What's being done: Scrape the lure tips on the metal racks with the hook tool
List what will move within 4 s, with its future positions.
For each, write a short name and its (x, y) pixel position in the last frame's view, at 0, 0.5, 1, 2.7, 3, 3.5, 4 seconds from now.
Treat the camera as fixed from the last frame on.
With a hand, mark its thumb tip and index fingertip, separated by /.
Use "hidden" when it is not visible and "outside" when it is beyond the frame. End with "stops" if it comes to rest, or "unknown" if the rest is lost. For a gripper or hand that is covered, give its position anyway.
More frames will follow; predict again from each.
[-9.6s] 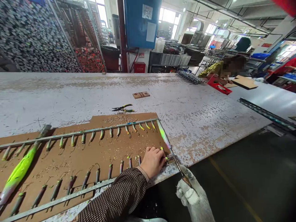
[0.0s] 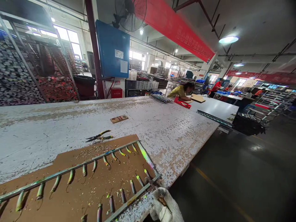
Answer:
metal hook tool: (155, 187) (155, 188) (167, 187) (178, 190) (178, 188) (170, 197) (175, 187)
right hand: (162, 189)/(156, 196) (163, 187)/(156, 191) (168, 193)/(166, 189) (180, 208)/(177, 196) (178, 207)/(176, 192) (172, 211)/(171, 197) (176, 206)/(174, 191)

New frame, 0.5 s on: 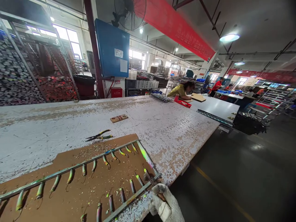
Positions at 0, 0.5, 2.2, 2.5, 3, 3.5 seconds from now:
metal hook tool: (154, 187) (166, 186) (178, 189) (178, 187) (169, 196) (175, 186)
right hand: (163, 186)/(155, 190) (167, 192)/(166, 188) (180, 208)/(177, 195) (177, 206)/(175, 191) (171, 210)/(171, 196) (175, 205)/(174, 190)

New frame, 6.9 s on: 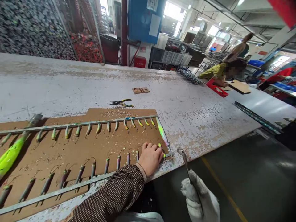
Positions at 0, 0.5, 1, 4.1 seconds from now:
metal hook tool: (188, 170) (179, 172) (180, 166) (191, 170)
right hand: (187, 181)/(180, 178) (182, 184)/(179, 171) (187, 181)/(181, 170) (183, 186)/(180, 173)

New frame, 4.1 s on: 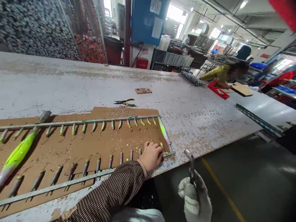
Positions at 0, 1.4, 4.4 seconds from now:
metal hook tool: (192, 168) (174, 167) (164, 146)
right hand: (184, 183)/(181, 171) (177, 178)/(176, 174) (165, 144)/(163, 150)

